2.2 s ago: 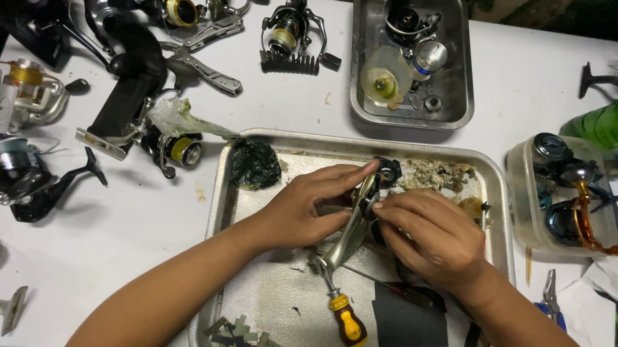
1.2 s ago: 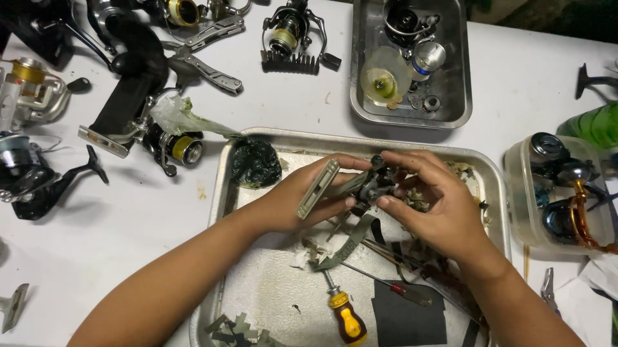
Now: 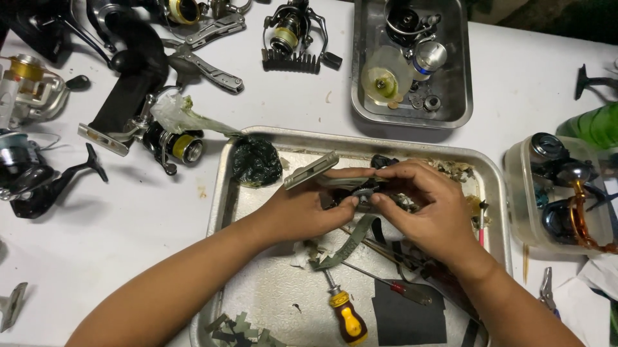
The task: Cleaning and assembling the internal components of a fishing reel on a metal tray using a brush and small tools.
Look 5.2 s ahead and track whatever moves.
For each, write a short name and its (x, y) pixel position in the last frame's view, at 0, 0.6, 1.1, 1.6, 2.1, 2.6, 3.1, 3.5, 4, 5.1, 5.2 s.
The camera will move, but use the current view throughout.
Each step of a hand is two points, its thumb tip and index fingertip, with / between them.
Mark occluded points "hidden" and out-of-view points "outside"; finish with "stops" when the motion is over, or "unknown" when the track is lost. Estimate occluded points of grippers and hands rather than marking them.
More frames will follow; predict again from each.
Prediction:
silver fishing reel body: (355, 189) (355, 191) (355, 192) (356, 189) (355, 190) (355, 186) (354, 188) (361, 183) (368, 172) (334, 133) (333, 133)
left hand: (353, 202)/(374, 172) (351, 205)/(375, 170) (351, 205)/(371, 171) (353, 199)/(368, 172) (360, 201)/(367, 176) (371, 193)/(353, 200) (369, 205)/(339, 200) (368, 213)/(364, 185) (327, 160)/(346, 157) (325, 155)/(314, 111) (323, 154)/(311, 111)
right hand: (372, 199)/(378, 175) (374, 200)/(380, 176) (376, 198)/(381, 179) (376, 195)/(381, 174) (375, 198)/(381, 178) (371, 197)/(378, 176) (375, 190)/(374, 178) (383, 183)/(381, 171) (394, 172)/(391, 163) (372, 139)/(368, 132) (396, 139)/(393, 129)

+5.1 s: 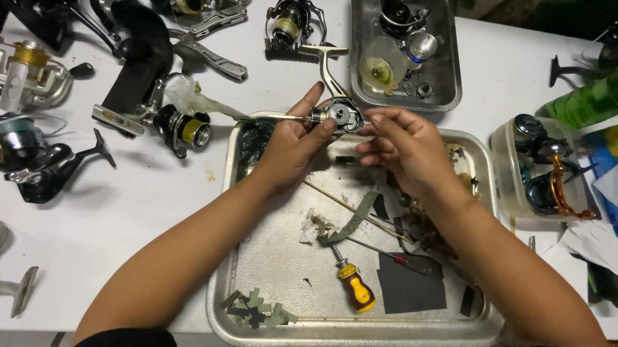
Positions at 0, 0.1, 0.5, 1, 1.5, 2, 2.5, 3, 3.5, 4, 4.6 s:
silver fishing reel body: (339, 112) (338, 112) (337, 113) (336, 112) (334, 111) (334, 111) (338, 115) (380, 151) (455, 187) (550, 184) (542, 195)
pile of dirty tissue scraps: (410, 207) (410, 207) (410, 207) (410, 207) (410, 207) (410, 207) (410, 207) (410, 207) (410, 207) (448, 194) (443, 193)
left hand: (334, 129)/(318, 93) (331, 128)/(315, 94) (333, 124)/(315, 86) (330, 125)/(312, 87) (326, 123)/(309, 84) (326, 125)/(311, 83) (329, 131)/(314, 84) (374, 168)/(354, 96) (453, 206)/(439, 115) (419, 199)/(440, 188) (408, 188)/(407, 192)
right hand: (374, 118)/(368, 112) (395, 117)/(391, 109) (464, 158)/(457, 147) (442, 221)/(430, 203) (439, 210)/(436, 206) (434, 210)/(431, 207) (439, 218)/(431, 208) (469, 187)/(467, 171) (479, 117)/(465, 131) outside outside/(613, 145)

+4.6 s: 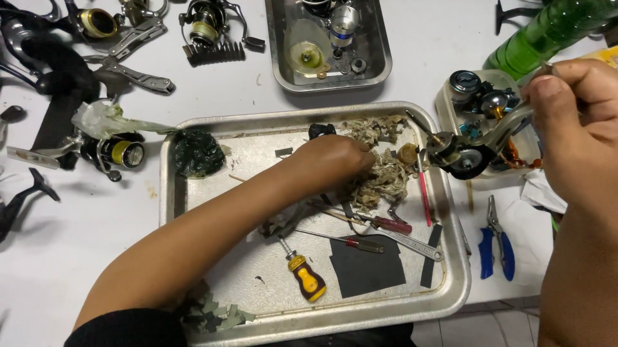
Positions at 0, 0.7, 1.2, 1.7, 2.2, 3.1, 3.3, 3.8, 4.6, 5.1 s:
silver fishing reel body: (471, 154) (471, 158) (469, 159) (467, 160) (466, 161) (462, 161) (461, 161) (449, 158) (382, 148) (326, 153)
pile of dirty tissue scraps: (379, 169) (378, 170) (379, 169) (378, 169) (380, 169) (382, 169) (383, 169) (380, 168) (348, 171) (348, 171)
left hand: (355, 168)/(351, 173) (345, 170)/(363, 166) (352, 171)/(347, 174) (350, 169)/(352, 170) (353, 169)/(358, 168) (364, 181)/(359, 184) (376, 182)/(368, 179) (366, 182)/(367, 180) (278, 174)/(280, 167) (238, 141)/(240, 136)
right hand: (546, 78)/(530, 88) (546, 86)/(532, 89) (548, 88)/(538, 91) (539, 91)/(532, 93) (538, 92)/(530, 95) (534, 95)/(535, 92) (531, 95)/(531, 92) (513, 90)/(511, 90) (411, 73)/(414, 84) (330, 82)/(336, 98)

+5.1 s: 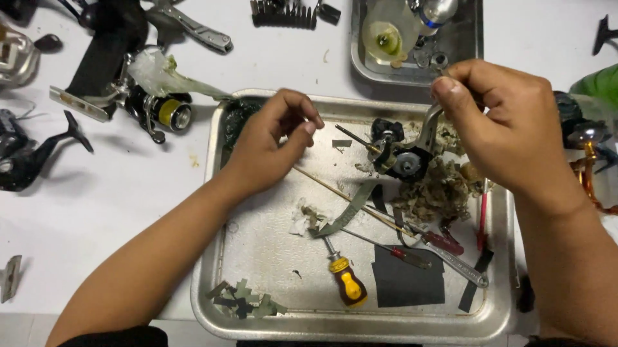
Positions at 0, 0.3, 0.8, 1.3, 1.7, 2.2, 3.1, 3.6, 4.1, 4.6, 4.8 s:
silver fishing reel body: (409, 159) (406, 172) (396, 168) (373, 160) (354, 141) (323, 106) (332, 110) (332, 110) (334, 111) (324, 108) (324, 109)
reel side cover plate: (386, 133) (386, 133) (386, 133) (386, 133) (386, 133) (386, 133) (386, 138) (392, 138) (390, 153) stops
left hand: (310, 127)/(314, 121) (273, 97)/(275, 87) (310, 136)/(322, 96) (347, 177)/(359, 99) (340, 143)/(343, 85) (309, 102)/(306, 68) (316, 122)/(320, 76) (319, 126)/(321, 74) (321, 125)/(323, 78) (308, 120)/(313, 82) (309, 120)/(313, 82)
right hand: (441, 81)/(437, 99) (427, 97)/(426, 114) (412, 89)/(412, 110) (374, 78)/(368, 96) (358, 55)/(357, 64) (394, 149)/(399, 119) (378, 162)/(381, 114) (380, 164)/(387, 111) (377, 176)/(386, 122) (518, 140)/(532, 113) (556, 161)/(561, 148)

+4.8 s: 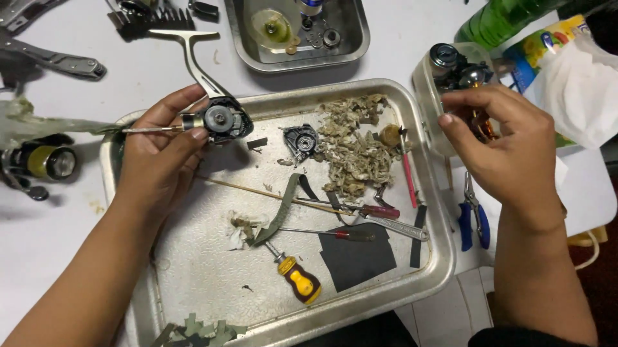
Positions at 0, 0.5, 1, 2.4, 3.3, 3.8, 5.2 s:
silver fishing reel body: (220, 117) (222, 120) (226, 121) (265, 139) (256, 146) (259, 143) (260, 160)
reel side cover plate: (301, 143) (296, 145) (293, 137) (276, 141) (264, 150) (265, 146) (266, 167)
left hand: (205, 132)/(200, 91) (213, 142)/(202, 89) (213, 143)/(207, 92) (239, 157)/(253, 117) (234, 157)/(250, 115) (251, 176)/(246, 117) (260, 192)/(194, 89)
right hand: (442, 112)/(444, 99) (305, 148)/(302, 122) (286, 154)/(287, 121) (272, 166)/(279, 121) (261, 177)/(260, 134) (281, 159)/(279, 116) (284, 179)/(276, 152)

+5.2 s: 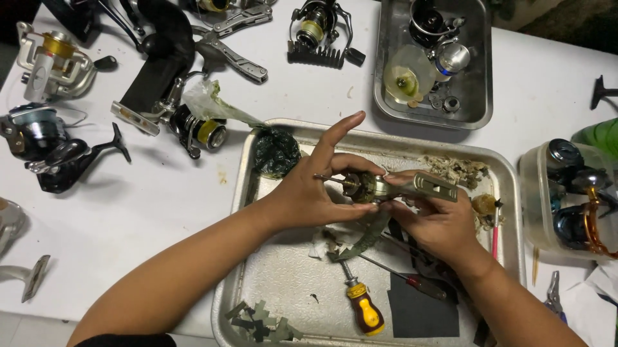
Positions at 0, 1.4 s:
silver fishing reel body: (379, 188) (367, 176)
reel side cover plate: (380, 196) (365, 191)
left hand: (373, 214)/(362, 117) (374, 193)/(376, 157)
right hand: (385, 210)/(389, 185) (379, 191)/(384, 165)

